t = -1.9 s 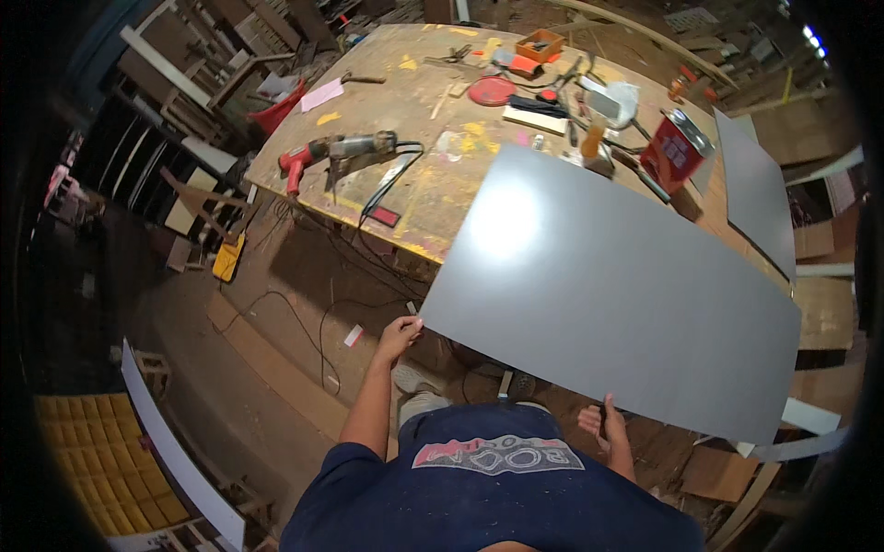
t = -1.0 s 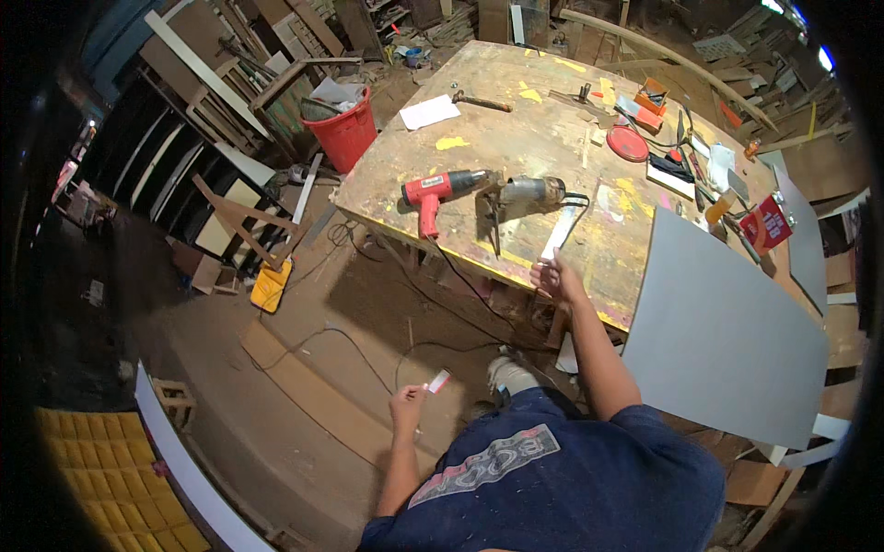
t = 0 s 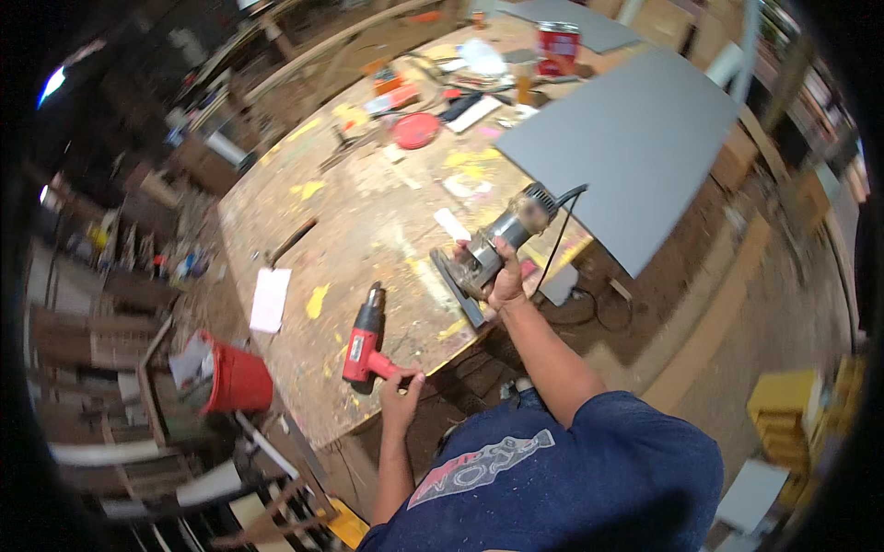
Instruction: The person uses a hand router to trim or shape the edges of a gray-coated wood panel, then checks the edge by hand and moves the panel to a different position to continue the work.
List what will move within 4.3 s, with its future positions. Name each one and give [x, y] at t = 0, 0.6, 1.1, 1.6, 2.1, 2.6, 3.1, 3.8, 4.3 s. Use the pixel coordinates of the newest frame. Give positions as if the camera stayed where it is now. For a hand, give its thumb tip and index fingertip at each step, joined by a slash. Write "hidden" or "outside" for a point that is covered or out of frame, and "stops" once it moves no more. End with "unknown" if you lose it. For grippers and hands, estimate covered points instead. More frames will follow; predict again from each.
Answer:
corded hand router: [506, 235] [679, 322] [761, 310] [697, 336] [649, 346] [642, 286] [636, 276] [638, 272] [654, 248]
left hand: [417, 377]/[415, 374] [580, 337]/[580, 328] [702, 295]/[704, 283] [703, 314]/[704, 311] [653, 322]/[657, 319] [595, 199]/[584, 165] stops
right hand: [494, 240]/[472, 236] [633, 313]/[661, 295] [721, 287]/[745, 274] [652, 357]/[673, 332] [607, 364]/[626, 342] [620, 283]/[639, 275] [617, 273]/[636, 267] [616, 271]/[635, 262] [630, 252]/[643, 245]

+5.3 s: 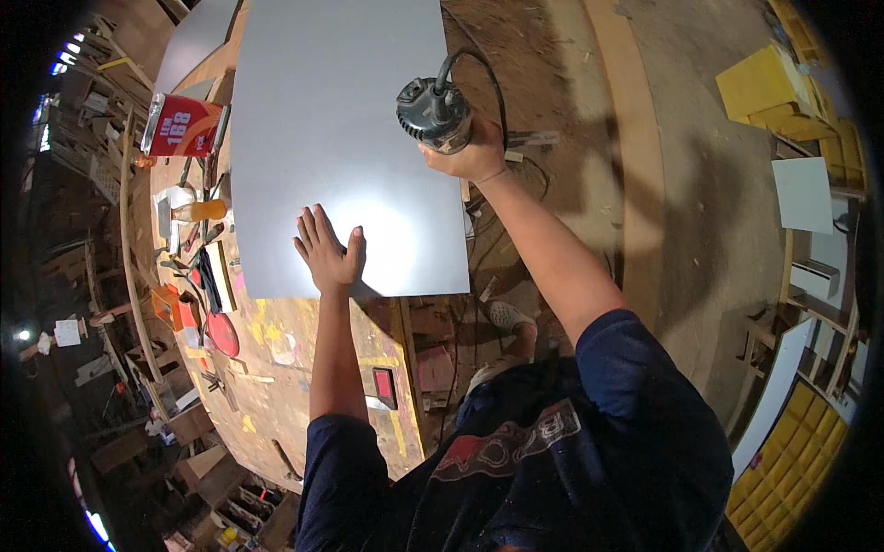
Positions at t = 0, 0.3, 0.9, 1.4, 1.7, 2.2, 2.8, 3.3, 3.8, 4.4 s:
corded hand router: [437, 117] [429, 84] [419, 97] [416, 36] [414, 4] outside outside outside outside outside
left hand: [360, 228]/[313, 207] [360, 233]/[313, 211] [463, 198]/[398, 156] [464, 201]/[398, 161] [466, 202]/[398, 166] [459, 108]/[402, 71] [451, 58]/[399, 29] [451, 59]/[399, 39] [452, 69]/[397, 51] [448, 67]/[396, 51]
right hand: [423, 145]/[431, 117] [418, 108]/[425, 81] [407, 119]/[412, 84] [411, 56]/[420, 33] [409, 21]/[420, 1] [411, 6]/outside outside outside outside outside

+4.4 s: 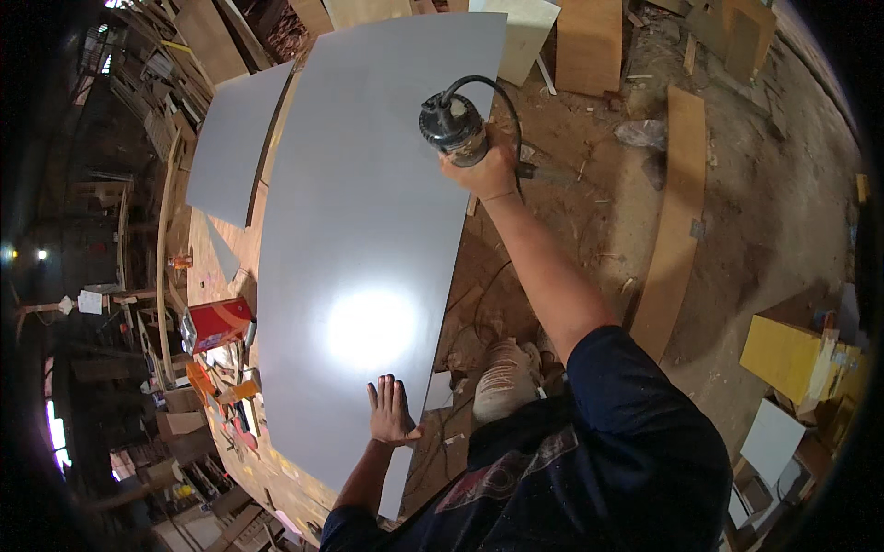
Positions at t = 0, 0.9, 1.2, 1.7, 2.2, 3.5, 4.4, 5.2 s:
corded hand router: [454, 130] [463, 134] [473, 98] [486, 53] [492, 28] [588, 18] [527, 12] [518, 9]
left hand: [428, 422]/[395, 380] [478, 225]/[444, 165] [475, 221]/[440, 162] [474, 226]/[440, 167] [467, 249]/[437, 184] [501, 60]/[474, 27] [374, 77]/[340, 91] [377, 79]/[340, 91]
right hand: [443, 148]/[467, 130] [445, 142]/[465, 117] [457, 112]/[480, 88] [471, 72]/[487, 54] [478, 42]/[495, 22] [575, 24]/[574, 20] [514, 17]/[498, 13] [503, 19]/[482, 17]

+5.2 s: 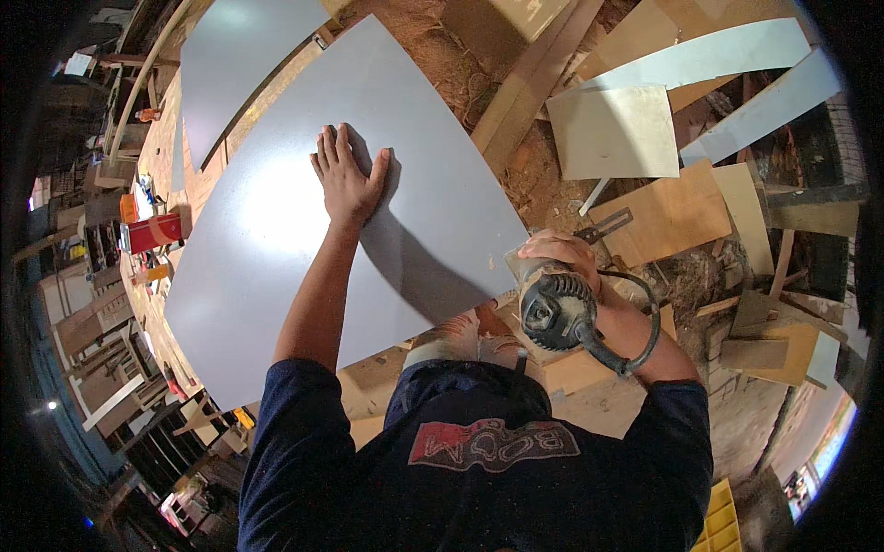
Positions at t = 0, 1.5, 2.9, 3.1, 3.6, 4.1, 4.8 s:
corded hand router: [557, 305] [469, 125] [376, 24] [349, 5] [340, 1] [547, 33] [657, 114]
left hand: [386, 151]/[340, 125] [398, 161]/[345, 131] [404, 170]/[349, 138] unknown
right hand: [532, 292]/[527, 253] [448, 155]/[448, 104] [368, 43]/[361, 31] outside/[347, 2] [338, 26]/[337, 7] [513, 29]/[510, 22] [601, 115]/[617, 89]

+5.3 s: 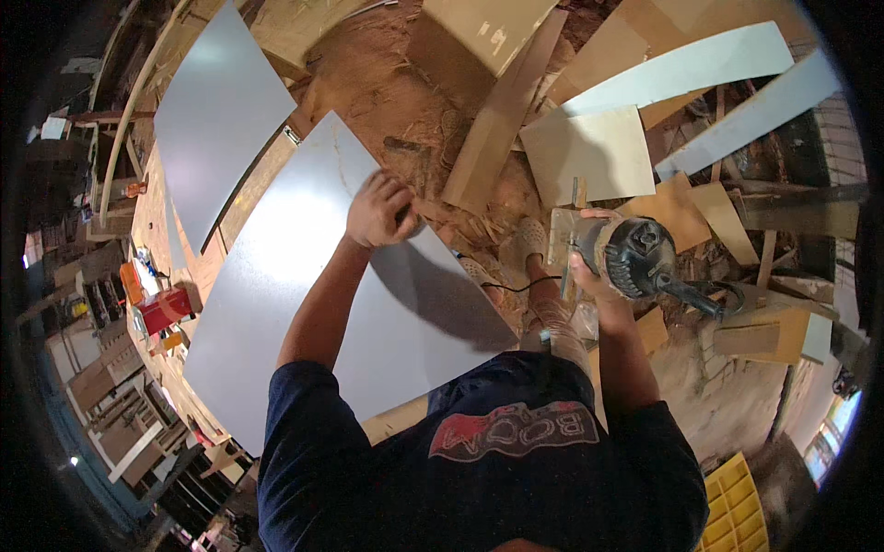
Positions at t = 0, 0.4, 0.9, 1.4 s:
corded hand router: [624, 254] [626, 295] [669, 296] [714, 315]
thin laminate trimming strip: [344, 177] [462, 245] [592, 327] [553, 301]
left hand: [411, 207]/[409, 195] [488, 314]/[491, 295] [586, 355]/[575, 347] [563, 351]/[556, 325]
right hand: [567, 252]/[589, 218] [574, 285]/[601, 254] [616, 281]/[644, 258] [670, 295]/[695, 275]

